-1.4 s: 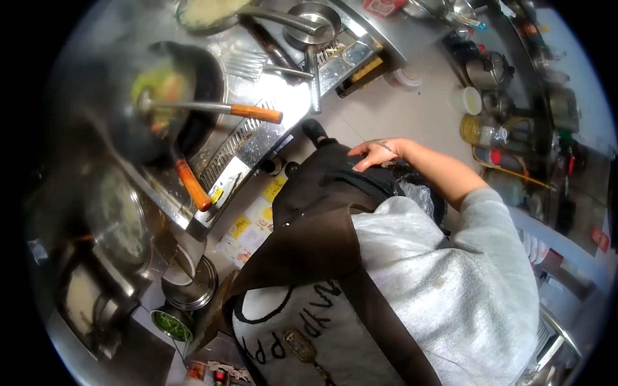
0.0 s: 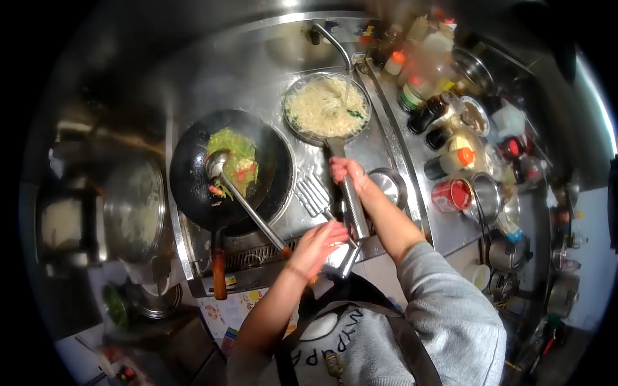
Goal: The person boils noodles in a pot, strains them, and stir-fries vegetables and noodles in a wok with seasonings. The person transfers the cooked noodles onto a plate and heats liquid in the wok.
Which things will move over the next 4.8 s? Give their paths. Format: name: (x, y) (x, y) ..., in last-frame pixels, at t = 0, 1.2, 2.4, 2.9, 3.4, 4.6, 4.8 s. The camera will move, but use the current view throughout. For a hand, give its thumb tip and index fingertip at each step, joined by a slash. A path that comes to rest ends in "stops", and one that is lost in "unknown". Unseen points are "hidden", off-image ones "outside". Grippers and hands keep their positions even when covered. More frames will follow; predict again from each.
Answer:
left hand: (332, 225)/(340, 225) (371, 200)/(364, 201) (369, 213)/(366, 210) (367, 201)/(364, 204) (370, 199)/(367, 200) (377, 199)/(371, 201) (376, 201)/(369, 201)
right hand: (334, 157)/(335, 162) (342, 152)/(347, 145) (276, 103)/(268, 86) (308, 84)/(307, 85) (338, 92)/(333, 86) (341, 82)/(345, 72) (337, 123)/(338, 91)

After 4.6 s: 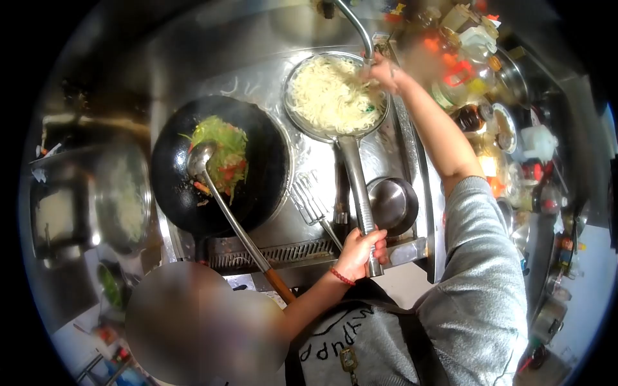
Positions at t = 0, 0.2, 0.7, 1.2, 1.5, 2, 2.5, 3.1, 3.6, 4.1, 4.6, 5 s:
black wok with wooden handle: (218, 167) (218, 167) (218, 167) (218, 167) (218, 167) (218, 167) (218, 167) (208, 167) (189, 206) (191, 220) (181, 220) (151, 291)
long steel ladle with wooden grip: (233, 220) (233, 220) (233, 220) (233, 220) (233, 220) (233, 220) (233, 220) (242, 206) (270, 277) (282, 217) (283, 186) (283, 186)
curved steel faucet spout: (356, 23) (356, 23) (326, 27) (320, 30) stops
left hand: (384, 232)/(377, 232) (383, 236)/(375, 234) (381, 235)/(373, 232) (367, 234)/(362, 230) (367, 242)/(363, 239) (372, 240)/(366, 238) (360, 261)/(355, 238) (205, 296)/(211, 290) (198, 335)/(198, 332) (199, 339)/(202, 342) outside/(235, 382) (169, 381)/(172, 382)
right hand: (358, 71)/(364, 56) (348, 118)/(352, 77) (323, 67)/(342, 37) (378, 135)/(381, 130) (374, 104)/(381, 101) (345, 71)/(346, 58) (371, 85)/(369, 75) (269, 282)/(272, 267) (317, 359)/(316, 342) (315, 353)/(314, 338) (275, 274)/(278, 262) (164, 346)/(154, 340)

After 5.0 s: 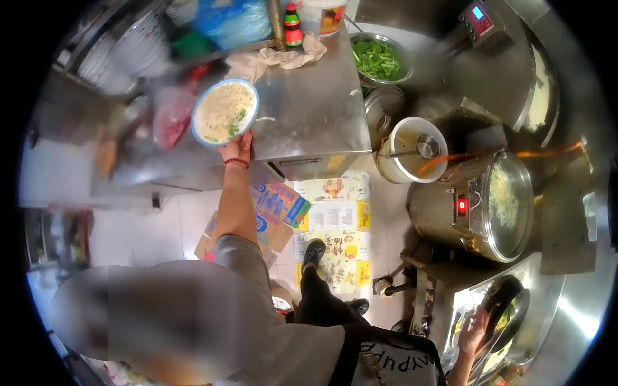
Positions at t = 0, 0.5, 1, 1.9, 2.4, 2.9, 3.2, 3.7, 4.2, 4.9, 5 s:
long steel ladle with wooden grip: (484, 349) (484, 349) (483, 348) (496, 361) (492, 345) stops
white plate with blue rim: (225, 112) (247, 153) (495, 300) (538, 323) (366, 188) hidden hidden hidden (247, 118) stops
dark sauce bottle: outside outside outside outside outside outside outside outside (500, 362) (504, 382) outside
left hand: (232, 133)/(223, 134) (237, 189)/(233, 176) (466, 320)/(471, 296) (543, 313)/(545, 307) (337, 226)/(338, 207) (355, 177)/(350, 170) (443, 247)/(438, 239) (456, 280)/(450, 269) (435, 293)/(436, 286) (434, 288)/(432, 285) (444, 292)/(441, 289)
right hand: (472, 320)/(480, 307) (475, 362)/(485, 357) (470, 382)/(471, 381) (477, 384)/(480, 382) (480, 369)/(491, 372) outside outside outside (501, 370)/(504, 368) (507, 384)/(509, 381) outside

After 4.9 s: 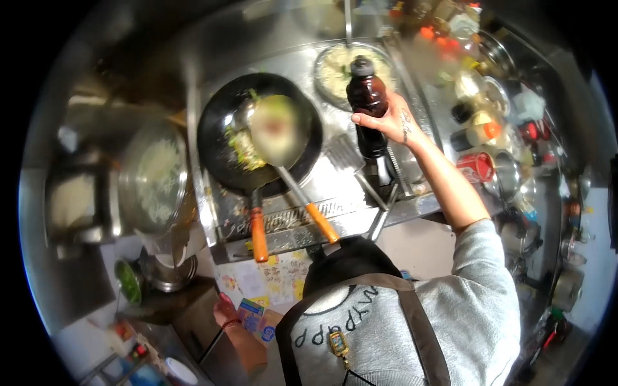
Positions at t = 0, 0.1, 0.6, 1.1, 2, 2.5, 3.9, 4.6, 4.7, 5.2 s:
black wok with wooden handle: (259, 132) (259, 132) (259, 132) (254, 134) (251, 148) (245, 153) (245, 153) (245, 153) (245, 153) (245, 142)
long steel ladle with wooden grip: (289, 179) (289, 179) (289, 179) (304, 176) (303, 160) (274, 188) outside outside (221, 366) (284, 141)
dark sauce bottle: (368, 106) (406, 95) (455, 94) (452, 98) stops
left hand: (210, 303)/(213, 296) (215, 287)/(218, 281) (249, 247)/(259, 237) (256, 248)/(262, 241) (264, 264)/(262, 262) (286, 279)/(291, 273) (345, 382)/(344, 379) (291, 367)/(289, 365) (274, 361)/(272, 358) (269, 234)/(282, 228)
right hand: (356, 118)/(361, 94) (393, 103)/(402, 85) (453, 90)/(470, 89) (376, 231)/(373, 208) (370, 197)/(375, 185) (332, 234)/(318, 237) outside outside outside (328, 188)/(326, 175)

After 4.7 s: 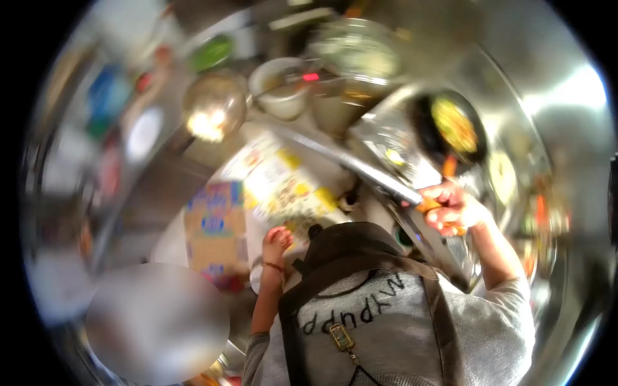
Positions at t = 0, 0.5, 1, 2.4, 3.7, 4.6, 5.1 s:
long steel ladle with wooden grip: (333, 154) (478, 154) (477, 188) (469, 170) (477, 180) (454, 169) (461, 161)
left hand: (285, 232)/(284, 228) (455, 164)/(459, 172) (461, 165)/(459, 166) (453, 156)/(450, 154) (448, 148)/(445, 148) (450, 155)/(447, 153) (451, 155)/(447, 155)
right hand: (431, 219)/(411, 202) (490, 188)/(492, 183) (509, 225)/(511, 217) (478, 188)/(475, 189) (500, 217)/(503, 209) (475, 178)/(465, 170) (468, 196)/(469, 192)

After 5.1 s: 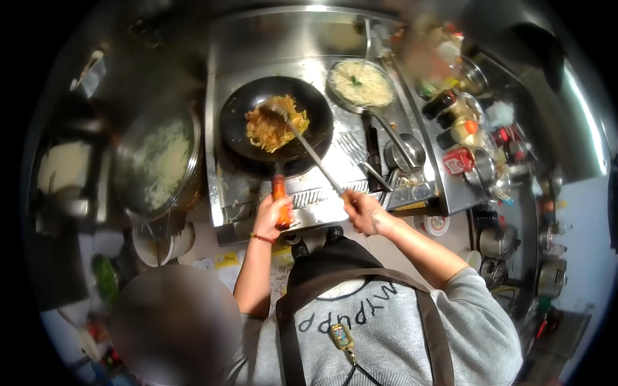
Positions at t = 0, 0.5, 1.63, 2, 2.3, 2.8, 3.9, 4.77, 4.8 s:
long steel ladle with wooden grip: (309, 150) (302, 162) stops
left hand: (289, 197)/(287, 199) (398, 126)/(389, 132) (402, 120)/(404, 127) (399, 121)/(397, 127) (393, 141)/(391, 142) (386, 160)/(383, 157) (373, 186)/(370, 185) stops
right hand: (345, 208)/(344, 193) (379, 127)/(383, 131) (401, 130)/(403, 130) (398, 102)/(398, 101) (352, 85)/(351, 68) (365, 93)/(355, 89) (371, 61)/(372, 47) (371, 69)/(368, 67) (374, 66)/(370, 62)

